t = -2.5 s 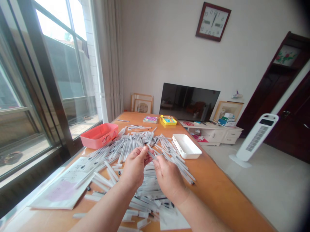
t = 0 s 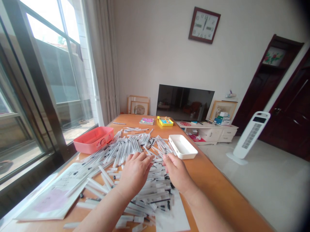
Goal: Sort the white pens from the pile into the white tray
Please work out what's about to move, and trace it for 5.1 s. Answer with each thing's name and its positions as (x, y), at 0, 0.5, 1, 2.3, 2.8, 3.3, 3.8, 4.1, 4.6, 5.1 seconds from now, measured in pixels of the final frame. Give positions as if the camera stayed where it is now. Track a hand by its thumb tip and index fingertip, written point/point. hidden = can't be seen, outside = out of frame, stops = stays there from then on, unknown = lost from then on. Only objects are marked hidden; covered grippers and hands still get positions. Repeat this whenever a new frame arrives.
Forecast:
translucent white pen: (151, 157) (154, 161) (155, 161) (155, 161) (156, 162) (156, 162) stops
left hand: (151, 164)/(155, 159) (152, 164)/(153, 168) (153, 165)/(153, 170) (154, 165)/(156, 169) (154, 165)/(157, 169) (154, 165)/(155, 171) (154, 168)/(153, 176) (153, 170)/(151, 169) (150, 164)/(150, 170) (152, 169)/(155, 165)
right hand: (165, 156)/(165, 167) (162, 158)/(164, 167) (161, 160)/(163, 168) (160, 160)/(160, 169) (161, 159)/(161, 169) (160, 160)/(160, 170) (159, 165)/(158, 168) (159, 164)/(159, 169) (164, 166)/(162, 163) (156, 166)/(154, 168)

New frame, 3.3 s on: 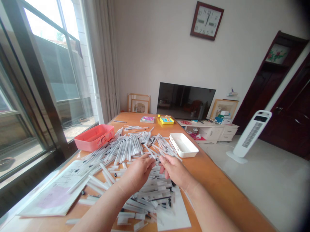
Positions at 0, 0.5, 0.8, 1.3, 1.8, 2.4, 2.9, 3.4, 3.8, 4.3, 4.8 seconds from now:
translucent white pen: (157, 160) (156, 163) (156, 164) (155, 160) (155, 162) (150, 153) (128, 146) (143, 161) hidden hidden hidden
left hand: (155, 163)/(157, 169) (155, 166)/(154, 174) (155, 168)/(152, 167) (151, 162)/(151, 168) (153, 167)/(156, 163) (148, 151)/(150, 153) (130, 142)/(132, 143) (147, 164)/(150, 161) (138, 166)/(144, 166) (125, 154)/(129, 151) (125, 153)/(128, 150)
right hand: (161, 158)/(161, 168) (160, 163)/(159, 166) (160, 162)/(160, 167) (165, 164)/(163, 161) (157, 164)/(155, 166) (155, 163)/(154, 161) (164, 165)/(163, 166) (169, 159)/(168, 160) (160, 158)/(159, 160) (142, 154)/(143, 153) (142, 152)/(143, 151)

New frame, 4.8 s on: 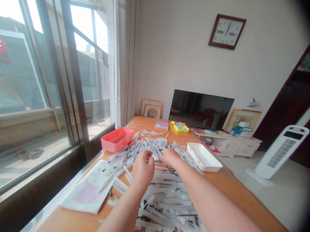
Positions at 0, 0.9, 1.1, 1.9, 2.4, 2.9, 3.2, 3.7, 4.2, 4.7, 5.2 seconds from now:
translucent white pen: (160, 153) (172, 165) (174, 166) (175, 158) (177, 165) (181, 166) (176, 162) (178, 162) stops
thin pen refill: hidden hidden hidden hidden hidden (195, 154) (185, 159) (185, 159) (185, 160) stops
left hand: (150, 158)/(152, 155) (172, 157)/(173, 162) (171, 157)/(172, 162) (178, 166)/(176, 166) (178, 172)/(179, 171) (185, 168)/(182, 173) (178, 160)/(180, 161) (175, 159)/(176, 162) stops
right hand: (163, 159)/(163, 158) (177, 173)/(180, 184) (178, 173)/(177, 180) (190, 166)/(189, 172) (192, 164)/(193, 176) (198, 159)/(192, 168) (190, 162)/(186, 173) (189, 163)/(184, 175) (184, 167)/(184, 172) (186, 165)/(182, 173) (183, 166)/(182, 175)

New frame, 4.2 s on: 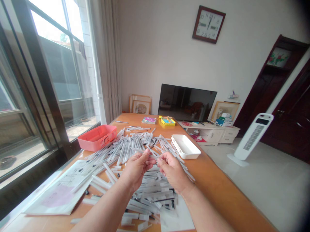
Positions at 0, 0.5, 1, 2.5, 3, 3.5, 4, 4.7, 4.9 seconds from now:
translucent white pen: (155, 155) (155, 155) (154, 155) (136, 153) (134, 156) hidden hidden hidden hidden
translucent white pen with black end: hidden hidden hidden hidden hidden hidden hidden (123, 152) (137, 152)
thin pen refill: (161, 151) (161, 151) (161, 153) (164, 154) (165, 155) (164, 156) (162, 155) (163, 153) (169, 148)
left hand: (150, 151)/(151, 156) (149, 150)/(150, 155) (150, 150)/(151, 155) (140, 153)/(139, 153) (134, 157)/(135, 157) (127, 162)/(129, 163) (119, 159)/(119, 157) (127, 153)/(126, 155) (139, 154)/(139, 154)
right hand: (159, 158)/(160, 162) (161, 155)/(159, 163) (159, 157)/(158, 165) (170, 160)/(170, 163) (171, 160)/(171, 163) (169, 159)/(169, 163) (167, 159)/(168, 163) (166, 157)/(167, 162) (170, 151)/(168, 155)

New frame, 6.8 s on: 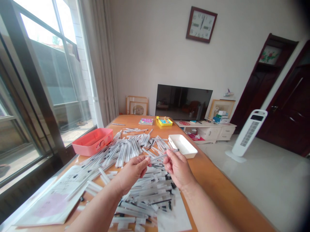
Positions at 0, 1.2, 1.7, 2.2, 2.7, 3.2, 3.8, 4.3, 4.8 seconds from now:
translucent white pen with black end: (161, 156) (163, 158) (164, 157) (163, 157) (164, 157) (165, 156) (178, 148) (163, 155) (151, 158)
thin pen refill: (170, 146) (172, 148) (171, 147) (171, 147) (171, 147) (172, 147) (183, 144) (170, 149) (157, 152)
left hand: (151, 157)/(151, 168) (152, 159)/(149, 174) (155, 164)/(155, 166) (154, 162)/(153, 172) (151, 159)/(153, 173) (154, 163)/(152, 169) (145, 154)/(147, 165) (145, 159)/(146, 157) (148, 156)/(153, 155)
right hand: (169, 150)/(166, 154) (169, 150)/(167, 155) (170, 149)/(169, 155) (169, 149)/(167, 155) (170, 149)/(167, 154) (171, 148)/(169, 154) (183, 144)/(181, 148) (169, 150)/(167, 153) (158, 156)/(154, 155)

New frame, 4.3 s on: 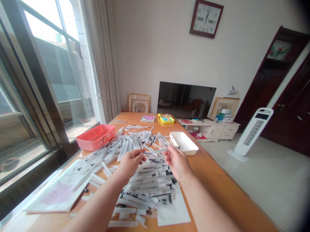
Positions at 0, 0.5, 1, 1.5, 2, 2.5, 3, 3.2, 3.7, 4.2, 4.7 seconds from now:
translucent white pen with black end: (164, 150) (152, 153) (150, 150) (149, 150) (149, 150) (149, 151) (149, 152) (148, 152) (149, 154) (149, 155) (128, 147)
thin pen refill: (170, 144) (157, 147) (157, 147) (156, 148) (156, 148) (156, 148) (156, 148) (156, 148) (157, 148) (157, 149) (160, 153)
left hand: (146, 153)/(147, 152) (148, 151)/(154, 151) (143, 147)/(147, 148) (141, 147)/(144, 150) (142, 147)/(144, 150) (141, 147)/(143, 149) (141, 147)/(143, 150) (141, 147)/(143, 150) (145, 150)/(143, 152) (145, 150)/(142, 154) (134, 146)/(132, 149)
right hand: (169, 146)/(168, 149) (158, 150)/(154, 150) (161, 148)/(158, 159) (157, 152)/(155, 160) (158, 151)/(156, 161) (155, 153)/(156, 160) (157, 152)/(155, 161) (153, 156)/(155, 160) (152, 159)/(155, 162) (153, 160)/(153, 161) (162, 160)/(162, 164)

